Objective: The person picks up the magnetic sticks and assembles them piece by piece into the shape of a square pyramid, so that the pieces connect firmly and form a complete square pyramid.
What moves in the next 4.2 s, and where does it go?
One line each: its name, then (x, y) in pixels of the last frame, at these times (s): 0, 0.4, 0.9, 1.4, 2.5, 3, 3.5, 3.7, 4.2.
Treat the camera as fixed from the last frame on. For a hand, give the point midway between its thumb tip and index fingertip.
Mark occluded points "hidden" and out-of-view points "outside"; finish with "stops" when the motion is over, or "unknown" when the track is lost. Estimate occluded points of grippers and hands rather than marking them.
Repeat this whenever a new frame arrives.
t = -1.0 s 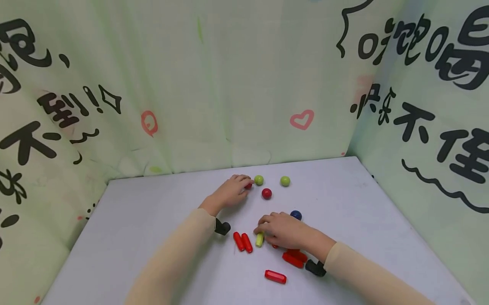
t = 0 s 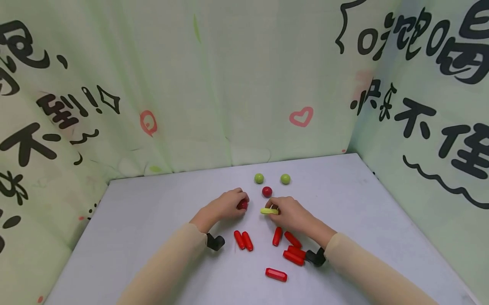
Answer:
red magnetic ball: (243, 204) (246, 213) (247, 214) (247, 215) (243, 213) (243, 213) (243, 214) (242, 214) hidden
red magnetic ball: (267, 191) (267, 191) (267, 191) (267, 191) (274, 199) (273, 207) (269, 210) stops
yellow-green magnetic stick: (269, 211) (266, 211) (263, 213) (260, 215) (257, 214) stops
left hand: (253, 206) (256, 215) (258, 215) (257, 216) (254, 214) (253, 215) (253, 215) (254, 215) (258, 213)
right hand: (273, 213) (270, 213) (268, 214) (265, 213) (276, 198) (274, 210) (269, 213) (269, 212) (272, 209)

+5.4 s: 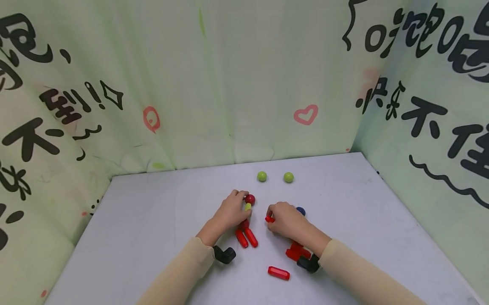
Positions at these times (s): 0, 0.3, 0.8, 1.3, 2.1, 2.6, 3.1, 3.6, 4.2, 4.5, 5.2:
blue magnetic ball: (300, 211) (300, 211) (300, 211) (300, 211) (293, 205) (289, 201) (277, 199) (274, 198) (274, 200) (273, 200) (272, 196)
red magnetic stick: (251, 237) (251, 237) (251, 237) (251, 237) (251, 237) (251, 237) (251, 237) (251, 237) (260, 239) (259, 238) (257, 225)
red magnetic stick: (270, 219) (271, 210) (264, 202) (260, 202) (260, 201) (260, 201) (261, 202) (260, 202) stops
right hand: (274, 221) (275, 213) (269, 203) (265, 202) (298, 208) (293, 204) (280, 200) (275, 201) (261, 234) (263, 233) (263, 225)

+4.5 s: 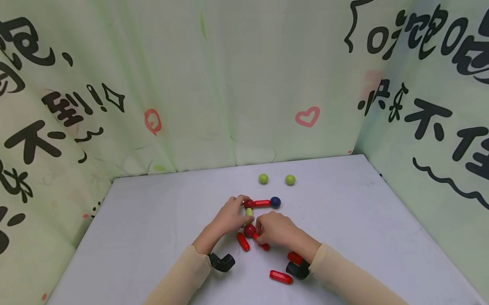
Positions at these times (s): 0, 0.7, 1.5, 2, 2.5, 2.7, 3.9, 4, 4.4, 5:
red magnetic ball: (249, 230) (249, 228) (250, 225) (250, 224) (251, 224) (251, 224) (250, 222) (249, 221) (248, 220) (244, 218)
green magnetic ball: (290, 180) (290, 180) (290, 180) (291, 183) (296, 196) (295, 204) (275, 224) stops
yellow-green magnetic stick: (249, 214) (248, 213) (248, 210) (249, 210) (249, 209) (249, 209) (248, 207) stops
red magnetic stick: (261, 242) (259, 228) (263, 228) (263, 228) (264, 228) (264, 228) (260, 226) (260, 226) (260, 224) (257, 221)
left hand: (258, 208) (259, 209) (262, 225) (262, 225) (262, 225) (262, 225) (260, 222) (260, 221) (259, 221) (256, 218)
right hand: (264, 236) (264, 228) (282, 193) (302, 181) (301, 197) (300, 205) (274, 226) (273, 227) (272, 226) (252, 244)

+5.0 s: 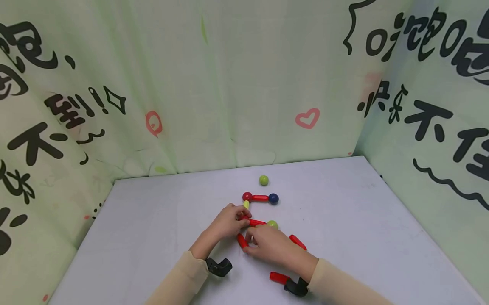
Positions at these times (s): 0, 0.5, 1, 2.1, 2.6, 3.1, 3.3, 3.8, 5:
red magnetic ball: (244, 219) (243, 220) (245, 238) (252, 247) (257, 247) (259, 243) (260, 240) (259, 229) (266, 212)
red magnetic ball: (247, 197) (243, 198) (239, 210) (229, 230) (229, 237) (230, 238) (229, 240) (230, 239) (267, 241)
green magnetic ball: (272, 225) (270, 225) (275, 229) (273, 228) (269, 222) (264, 215) (262, 212) (253, 204) (239, 210)
blue magnetic ball: (274, 199) (270, 198) (260, 202) (245, 206) (241, 209) (238, 210) (235, 210) (226, 209) (236, 238)
yellow-green magnetic stick: (246, 206) (243, 207) (241, 225) (240, 237) (243, 241) (244, 240) (245, 239) (245, 234) (267, 226)
red magnetic stick: (242, 241) (239, 243) (250, 262) (261, 214) (256, 214) (252, 213) (249, 211) (239, 208) (238, 223)
red magnetic stick: (258, 223) (256, 224) (259, 232) (263, 237) (264, 233) (263, 229) (262, 226) (256, 216) (252, 211)
red magnetic stick: (261, 198) (257, 198) (250, 206) (240, 214) (233, 227) (233, 227) (232, 227) (228, 225) (252, 239)
red magnetic stick: (298, 242) (298, 242) (298, 242) (298, 242) (298, 242) (298, 242) (298, 242) (298, 242) (294, 233)
left hand: (257, 220) (255, 221) (252, 211) (251, 208) (249, 208) (248, 209) (245, 209) (235, 210) (243, 219)
right hand: (253, 245) (247, 245) (258, 260) (270, 215) (264, 214) (264, 209) (271, 209) (298, 226) (294, 228)

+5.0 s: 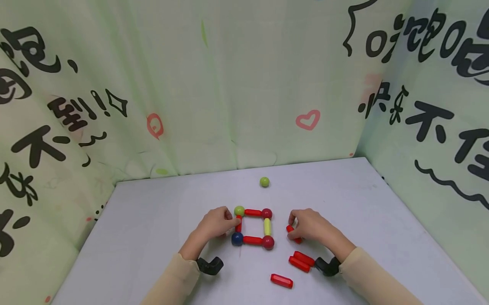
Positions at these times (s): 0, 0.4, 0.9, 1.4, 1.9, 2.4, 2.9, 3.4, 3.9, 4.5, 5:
red magnetic ball: (268, 242) (269, 242) (270, 242) (271, 241) (271, 238) (271, 238) (270, 240) (268, 244) (254, 242) (255, 242) (252, 238)
green magnetic ball: (239, 211) (239, 211) (239, 212) (239, 212) (238, 211) (237, 212) (236, 212) (236, 213) (239, 205) (239, 204) (249, 200)
blue magnetic ball: (237, 239) (238, 239) (239, 240) (240, 240) (240, 239) (240, 240) (239, 241) (237, 241) (229, 229) (229, 222) (230, 215)
red magnetic stick: (238, 225) (239, 225) (239, 226) (240, 225) (238, 224) (238, 226) (238, 227) (237, 227) (234, 217) (234, 214) (240, 208)
red magnetic stick: (253, 241) (253, 240) (254, 241) (256, 241) (256, 239) (256, 240) (254, 240) (253, 241) (240, 234) (243, 236) (243, 230)
red magnetic stick: (294, 234) (283, 224) (276, 218) (280, 224) (277, 224) (276, 223) (273, 223) (267, 232) (254, 231) (253, 231) (251, 228)
red magnetic stick: (304, 258) (304, 258) (304, 258) (304, 258) (304, 258) (304, 258) (304, 258) (304, 258) (304, 258) (304, 258) (288, 227)
left hand: (243, 221) (247, 216) (247, 216) (248, 218) (245, 216) (245, 215) (246, 213) (246, 213) (244, 204) (258, 235) (260, 236)
right hand: (295, 230) (283, 221) (279, 217) (280, 228) (278, 228) (278, 226) (275, 223) (270, 231) (284, 238) (308, 252) (294, 230)

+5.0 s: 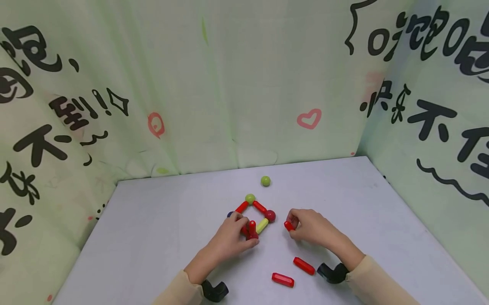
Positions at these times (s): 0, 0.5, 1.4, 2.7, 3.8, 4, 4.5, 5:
red magnetic ball: (270, 216) (273, 227) (269, 229) (247, 247) (237, 238) stops
red magnetic ball: (253, 237) (246, 236) (238, 229) (233, 220) (227, 216) (230, 212) stops
green magnetic ball: (250, 199) (264, 202) (268, 203) (273, 231) (265, 227) (266, 231) (267, 237) (266, 236)
blue magnetic ball: (231, 214) (240, 209) (241, 204) (255, 209) (252, 205) (256, 206) (260, 208) (261, 208)
yellow-green magnetic stick: (261, 225) (259, 232) (254, 229) (238, 233) (233, 222) (232, 220) stops
red magnetic stick: (241, 208) (253, 206) (254, 204) (263, 219) (258, 215) (261, 217) stops
red magnetic stick: (260, 207) (269, 214) (268, 215) (260, 239) (252, 233) (252, 234) stops
red magnetic stick: (244, 230) (242, 224) (240, 213) (244, 215) (240, 211) (243, 209) (247, 209) (247, 209)
red magnetic stick: (252, 227) (246, 227) (239, 220) (230, 213) (227, 206) (229, 203) (233, 203) (233, 203)
red magnetic stick: (290, 226) (277, 217) (272, 220) (247, 239) (236, 234) (235, 231) stops
red magnetic stick: (283, 280) (283, 280) (283, 280) (273, 218) (274, 218) (271, 224) (266, 223) (265, 224)
left hand: (261, 235) (256, 231) (249, 224) (241, 220) (250, 238) (248, 235) stops
right hand: (296, 229) (283, 219) (281, 270) (277, 217) (275, 221) (271, 227) (267, 230) (276, 238)

